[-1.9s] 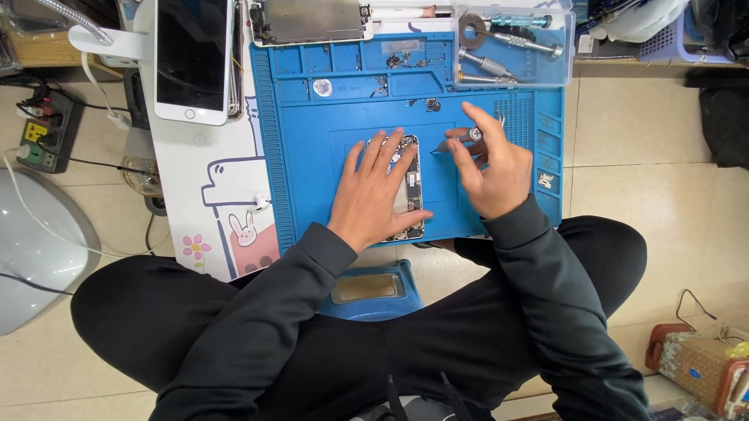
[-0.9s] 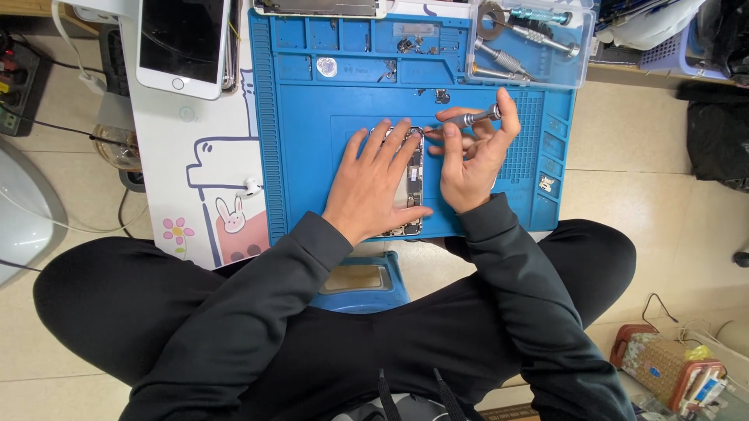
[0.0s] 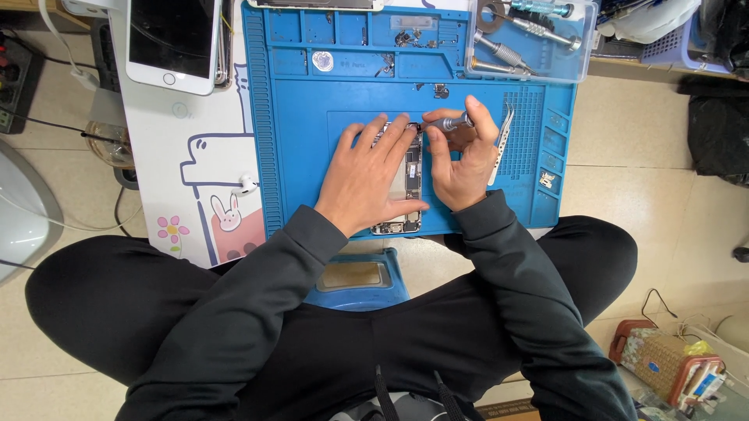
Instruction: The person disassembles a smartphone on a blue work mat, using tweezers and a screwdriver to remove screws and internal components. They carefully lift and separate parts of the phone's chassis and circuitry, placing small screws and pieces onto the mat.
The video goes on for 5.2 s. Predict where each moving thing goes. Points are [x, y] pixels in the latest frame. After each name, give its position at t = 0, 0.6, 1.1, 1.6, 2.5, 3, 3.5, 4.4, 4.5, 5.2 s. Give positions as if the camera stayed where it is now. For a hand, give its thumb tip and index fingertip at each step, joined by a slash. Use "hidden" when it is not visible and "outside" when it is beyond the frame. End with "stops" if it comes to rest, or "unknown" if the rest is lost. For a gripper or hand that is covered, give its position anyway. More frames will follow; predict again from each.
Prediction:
silver precision screwdriver: [449, 123] [441, 125] [437, 126] [434, 131] [428, 132] [428, 133] [435, 132] [433, 131] [435, 129] [437, 126]
right hand: [435, 128]/[471, 98] [426, 126]/[451, 100] [444, 119]/[445, 101] [436, 125]/[442, 110] [437, 123]/[437, 106] [435, 125]/[436, 105] [433, 125]/[437, 109] [438, 124]/[441, 105] [447, 126]/[446, 104] [420, 137]/[447, 104]

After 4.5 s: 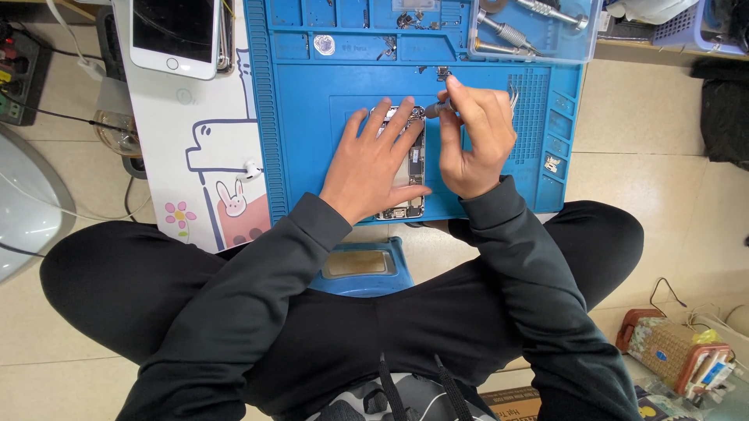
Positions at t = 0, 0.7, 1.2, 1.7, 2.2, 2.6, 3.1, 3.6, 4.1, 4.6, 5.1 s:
silver precision screwdriver: [438, 109] [442, 106] [449, 102] [466, 94] [470, 96] [456, 103] [452, 105] [494, 105] [552, 95] [553, 19] [529, 27]
tiny metal phone bracket: hidden hidden hidden hidden [412, 127] [411, 130] [407, 129] [425, 136] [417, 138] stops
left hand: [432, 192]/[419, 118] [433, 193]/[419, 117] [433, 193]/[418, 118] [433, 192]/[419, 120] [411, 134]/[410, 119] [412, 136]/[408, 124] [409, 136]/[403, 129] [423, 136]/[426, 135] [414, 139]/[411, 141] [410, 139]/[409, 141] [408, 141]/[410, 138]
right hand: [451, 106]/[449, 83] [423, 119]/[451, 83] [431, 112]/[462, 77] [449, 102]/[498, 64] [461, 100]/[511, 60] [446, 107]/[493, 66] [440, 106]/[486, 67] [486, 110]/[544, 65] [560, 70]/[589, 94] [549, 5]/outside [562, 73]/[564, 66]

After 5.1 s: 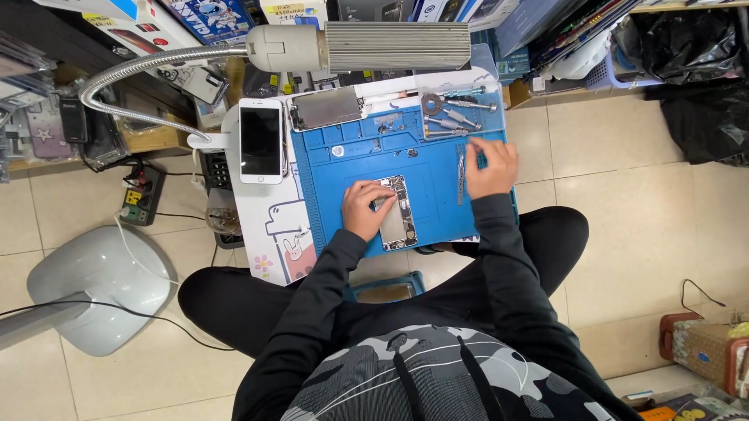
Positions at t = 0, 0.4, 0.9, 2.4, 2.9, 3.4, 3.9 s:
curved metal tweezers: [460, 179] [457, 171] [433, 206] [430, 184] [435, 205] [434, 221] [432, 221]
right hand: [471, 145]/[471, 142] [457, 166]/[459, 158] [440, 198]/[445, 185] [407, 193]/[407, 189] [406, 202]/[405, 201] [405, 209]/[399, 216] [405, 207]/[399, 215]

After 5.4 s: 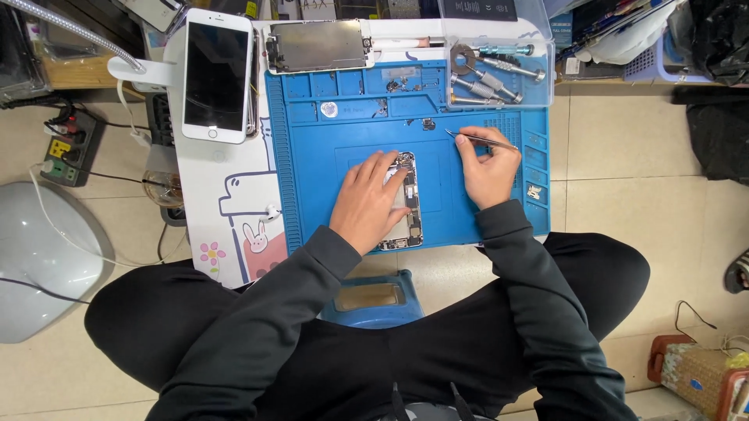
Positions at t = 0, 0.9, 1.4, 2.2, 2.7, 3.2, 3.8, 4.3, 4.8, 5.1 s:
curved metal tweezers: [482, 140] [486, 171] [466, 190] [460, 168] [443, 175] [440, 179] stops
left hand: [406, 209]/[403, 173] [402, 206]/[401, 168] [402, 220]/[406, 173] [417, 221]/[413, 175] stops
right hand: [461, 136]/[460, 132] [455, 163]/[458, 160] [444, 184]/[446, 177] [465, 169]/[464, 169] [433, 166]/[430, 164] stops

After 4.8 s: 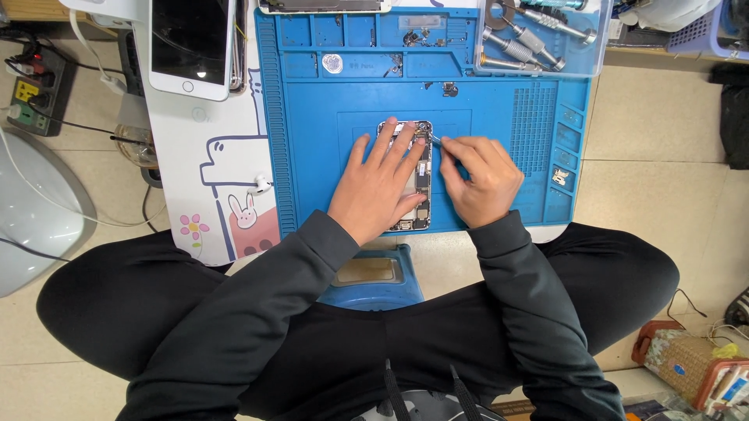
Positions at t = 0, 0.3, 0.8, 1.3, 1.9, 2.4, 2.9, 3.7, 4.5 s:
curved metal tweezers: [453, 157] [453, 157] [452, 157] [453, 158] [454, 157] [456, 154] [463, 141] [463, 141] [476, 143]
right hand: [448, 145]/[441, 143] [448, 144]/[441, 143] [449, 145]/[442, 143] [449, 146]/[442, 144] [449, 143]/[442, 142] [451, 141]/[445, 139] [456, 132]/[456, 126] [455, 132]/[455, 127] [465, 129]/[464, 125]

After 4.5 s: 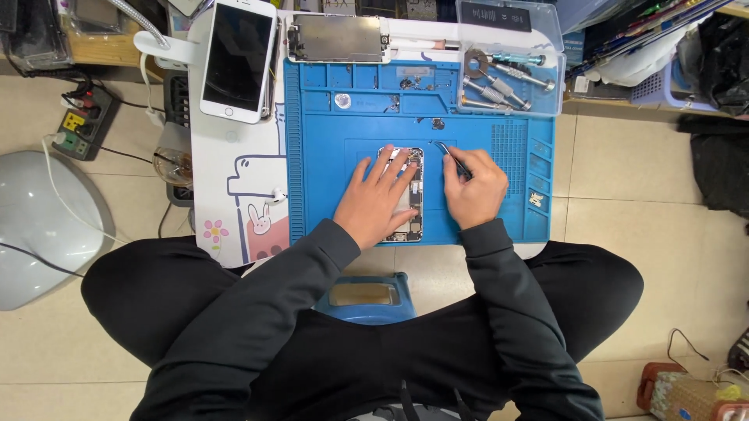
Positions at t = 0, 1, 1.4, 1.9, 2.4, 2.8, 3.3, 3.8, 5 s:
curved metal tweezers: [459, 165] [452, 165] [437, 179] [442, 178] [438, 184] [439, 185] [444, 179] [484, 142] [480, 144]
left hand: [417, 212]/[414, 168] [406, 173]/[406, 153] [406, 168]/[414, 157] [409, 170]/[412, 161] [409, 172]/[410, 162] [411, 174]/[411, 164] [416, 184]/[413, 166] [405, 203]/[402, 181] [405, 204]/[402, 179]
right hand: [450, 154]/[449, 150] [441, 160]/[439, 153] [422, 171]/[422, 165] [429, 173]/[431, 165] [422, 176]/[424, 169] [423, 178]/[424, 171] [430, 174]/[431, 167] [474, 139]/[475, 131] [470, 138]/[470, 129]

